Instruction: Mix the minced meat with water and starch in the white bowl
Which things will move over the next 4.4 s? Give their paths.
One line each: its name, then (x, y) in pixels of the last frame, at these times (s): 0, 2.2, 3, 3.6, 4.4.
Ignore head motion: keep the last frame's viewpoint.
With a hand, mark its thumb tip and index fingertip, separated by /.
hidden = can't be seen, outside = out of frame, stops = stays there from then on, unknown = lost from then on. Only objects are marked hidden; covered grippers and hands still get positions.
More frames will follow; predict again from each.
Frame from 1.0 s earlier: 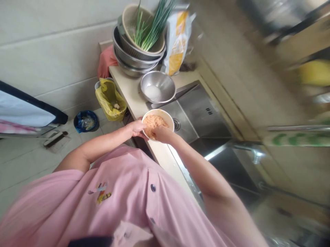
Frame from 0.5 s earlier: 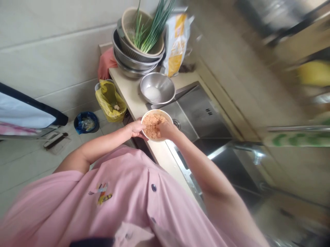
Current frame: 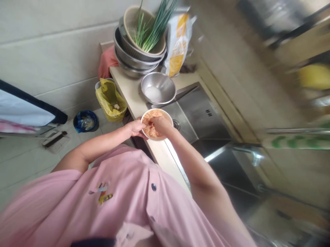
left hand: (149, 130)/(151, 122) (148, 131)/(151, 123) (149, 133)/(146, 118) (147, 132)/(144, 117) (146, 131)/(143, 114)
right hand: (154, 128)/(150, 126) (153, 132)/(148, 130) (161, 114)/(159, 114) (154, 116)/(150, 116) (158, 124)/(153, 121)

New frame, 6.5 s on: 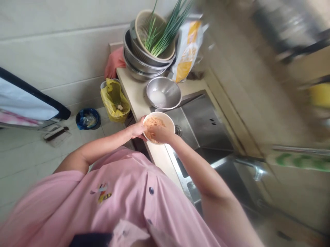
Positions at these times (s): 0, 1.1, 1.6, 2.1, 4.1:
left hand: (150, 132)/(149, 117) (155, 114)/(158, 101) unknown

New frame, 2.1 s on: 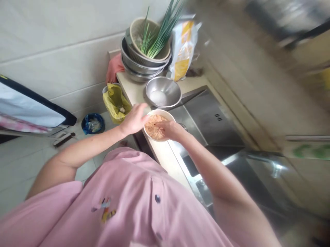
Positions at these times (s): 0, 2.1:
left hand: (150, 116)/(152, 111) (156, 128)/(155, 119)

